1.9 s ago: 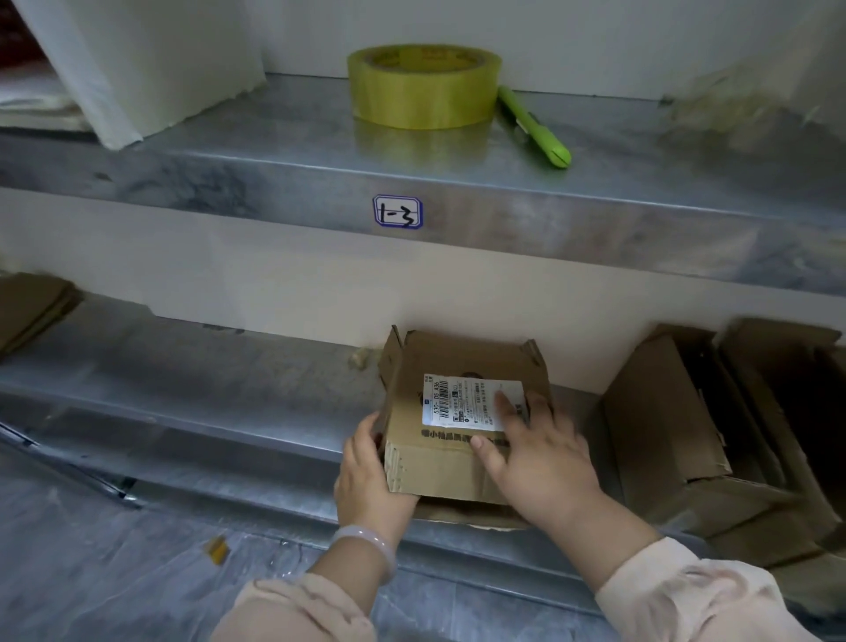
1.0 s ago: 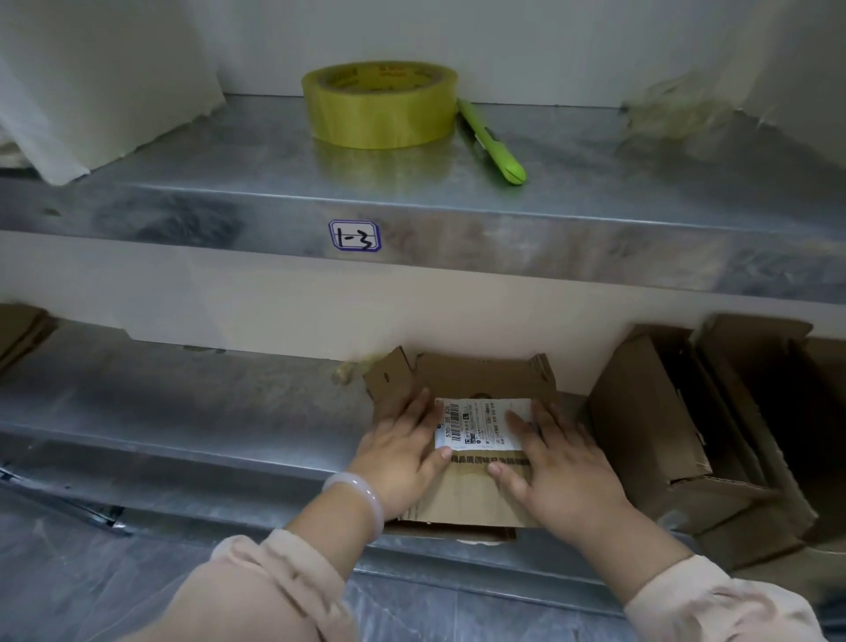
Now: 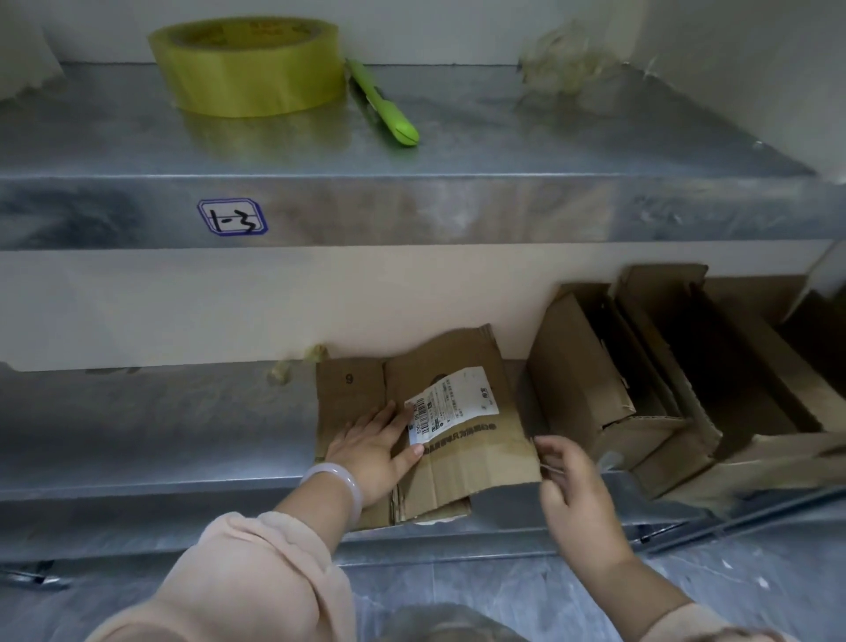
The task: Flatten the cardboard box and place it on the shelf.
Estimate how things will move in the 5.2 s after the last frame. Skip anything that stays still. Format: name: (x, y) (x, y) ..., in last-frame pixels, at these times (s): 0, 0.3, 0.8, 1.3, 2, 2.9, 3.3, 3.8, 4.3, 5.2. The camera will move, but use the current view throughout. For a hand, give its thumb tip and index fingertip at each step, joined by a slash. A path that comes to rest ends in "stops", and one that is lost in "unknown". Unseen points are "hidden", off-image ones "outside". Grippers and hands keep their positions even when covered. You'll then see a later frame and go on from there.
small cardboard box with white shipping label: (426, 424) (423, 424) (431, 422) (432, 421) (434, 404) (448, 429) (434, 434) (423, 456) (415, 483) outside
left hand: (420, 442)/(411, 402) (421, 442)/(412, 402) (432, 442)/(414, 400) (449, 497)/(451, 400) (430, 385)/(434, 384) (472, 473)/(469, 427) (461, 479)/(453, 431) (430, 503)/(424, 441) (362, 494)/(331, 453) outside
right hand: (543, 479)/(529, 441) (520, 472)/(523, 474) (480, 445)/(525, 416) (500, 474)/(529, 460) (490, 448)/(458, 383) (524, 481)/(507, 461) (480, 462)/(472, 418) (466, 516)/(468, 473) (461, 486)/(475, 429) outside

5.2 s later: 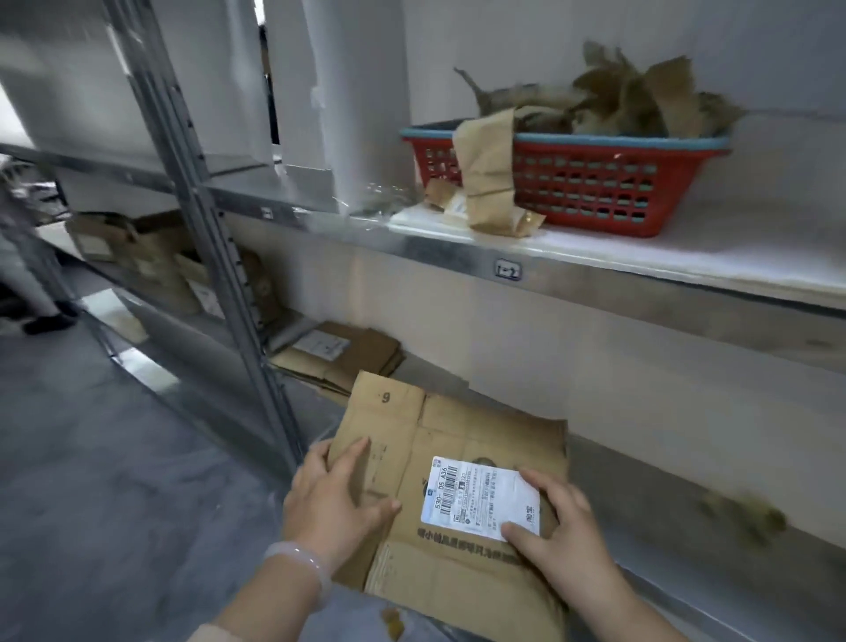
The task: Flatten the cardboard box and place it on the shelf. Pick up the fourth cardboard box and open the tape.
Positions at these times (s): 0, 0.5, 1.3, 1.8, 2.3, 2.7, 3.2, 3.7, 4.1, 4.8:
small cardboard box with white shipping label: (452, 503) (367, 414) (357, 389) (354, 387) (362, 350) stops
left hand: (399, 497)/(362, 434) (309, 387)/(294, 355) (308, 371)/(323, 345) (309, 370)/(331, 347) (410, 406)/(442, 395) (644, 622)/(695, 600) outside outside outside outside
right hand: (501, 535)/(514, 475) (370, 416)/(395, 371) (328, 369)/(365, 347) (324, 372)/(357, 383) (417, 441)/(467, 435) outside outside outside outside outside

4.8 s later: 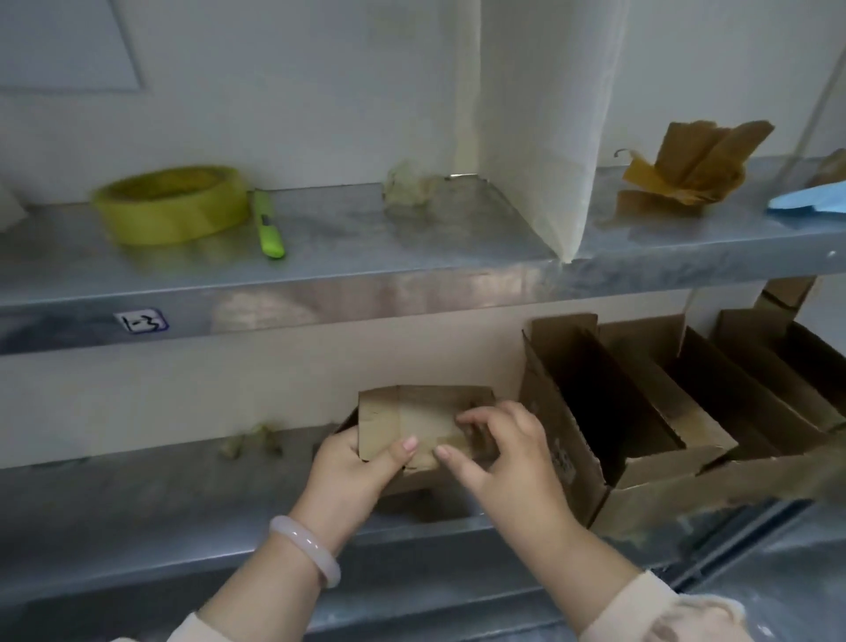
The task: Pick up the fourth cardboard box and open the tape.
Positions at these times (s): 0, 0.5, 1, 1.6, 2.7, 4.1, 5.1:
small cardboard box with shipping label and 6922 sticker: (423, 434) (396, 445) (392, 432) (344, 434) (363, 455) (400, 458) (379, 440)
strip of clear packing tape: (443, 426) (423, 434) (443, 432) (431, 400) (397, 428) (407, 449) (453, 390)
left hand: (413, 443)/(419, 441) (395, 459)/(400, 445) (366, 442)/(373, 443) (293, 449)/(295, 441) (296, 445)/(302, 397) (393, 481)/(383, 438) (336, 457)/(329, 412)
right hand: (437, 451)/(452, 423) (434, 445)/(441, 434) (483, 407)/(478, 417) (522, 387)/(513, 370) (442, 376)/(434, 378) (413, 432)/(413, 413) (501, 370)/(500, 351)

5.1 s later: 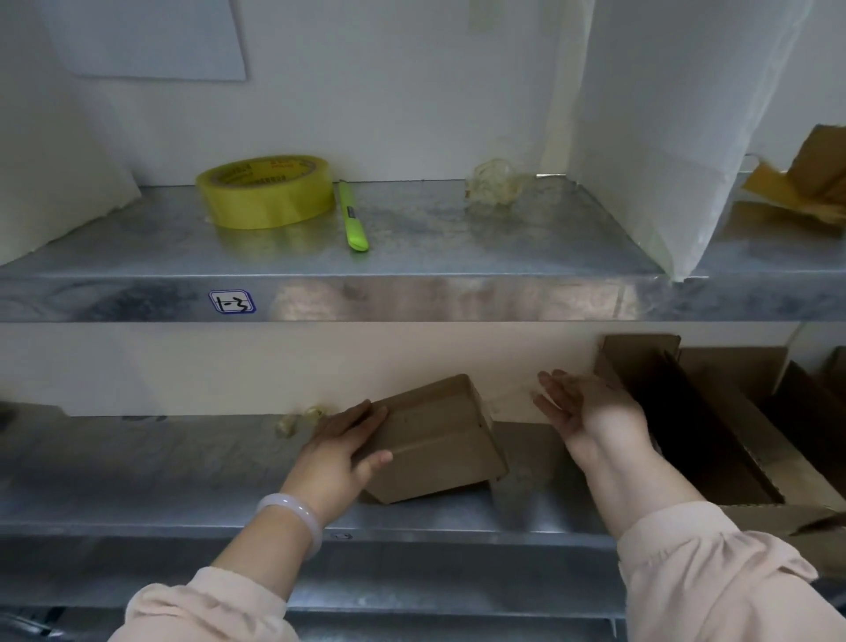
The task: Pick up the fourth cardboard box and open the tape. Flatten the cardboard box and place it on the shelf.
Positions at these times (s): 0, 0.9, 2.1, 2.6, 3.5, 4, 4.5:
small cardboard box with shipping label and 6922 sticker: (430, 439) (397, 456) (419, 453) (412, 450) (412, 450) (391, 447) (425, 458)
strip of clear packing tape: (513, 400) (428, 437) (516, 431) (472, 427) (326, 446) (250, 417) (254, 414)
left hand: (389, 452)/(384, 405) (428, 463)/(413, 383) (476, 452)/(456, 390) (468, 428)/(469, 420) (328, 443)/(326, 438) (246, 421)/(263, 411) (279, 410)/(281, 398)
right hand: (568, 385)/(568, 365) (429, 427)/(419, 419) (524, 421)/(523, 411) (473, 424)/(459, 412) (349, 433)/(337, 436) (397, 418)/(381, 413) (440, 444)/(448, 433)

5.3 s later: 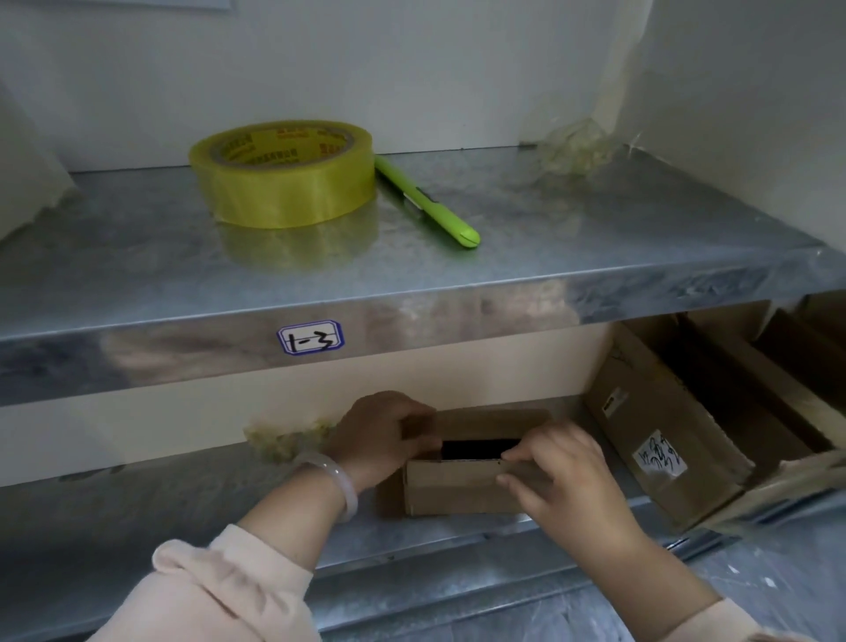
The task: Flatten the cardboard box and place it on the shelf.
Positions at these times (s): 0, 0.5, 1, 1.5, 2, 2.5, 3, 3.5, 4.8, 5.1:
small cardboard box with shipping label and 6922 sticker: (473, 463) (475, 453) (493, 463) (482, 453) (459, 469) (442, 474) (436, 485) (442, 511) (470, 507) (472, 504)
left hand: (439, 435)/(437, 409) (418, 384)/(411, 400) (469, 438)/(425, 359) (397, 414)/(414, 371) (422, 489)/(427, 454) (412, 514)/(399, 474) (405, 430)/(395, 408) (400, 466)/(390, 440) (433, 528)/(434, 469) (460, 533)/(429, 492)
right hand: (499, 484)/(507, 466) (524, 452)/(531, 463) (513, 432)/(544, 414) (571, 398)/(560, 385) (545, 507)/(523, 466) (489, 490)/(487, 443) (489, 513)/(485, 472) (502, 534)/(492, 484) (467, 528)/(485, 497) (467, 522)/(476, 459)

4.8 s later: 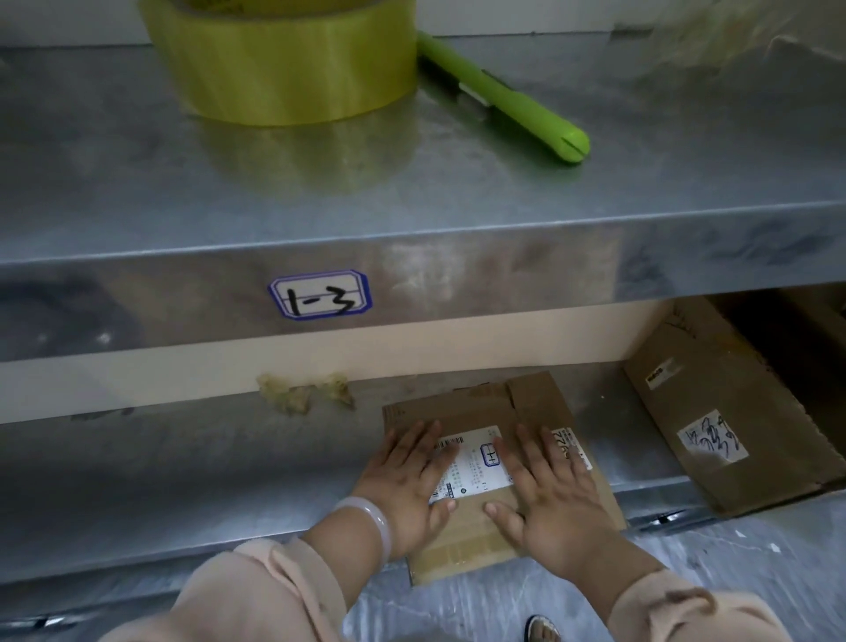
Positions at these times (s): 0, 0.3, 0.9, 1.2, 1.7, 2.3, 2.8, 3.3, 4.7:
small cardboard box with shipping label and 6922 sticker: (492, 474) (495, 472) (496, 503) (345, 582) outside outside outside outside hidden
left hand: (454, 497)/(455, 433) (482, 502)/(449, 455) (441, 539)/(424, 491) outside/(218, 592) outside outside outside outside outside
right hand: (489, 497)/(507, 464) (491, 493)/(503, 426) (552, 507)/(552, 434) (413, 577)/(391, 477) outside outside outside outside outside

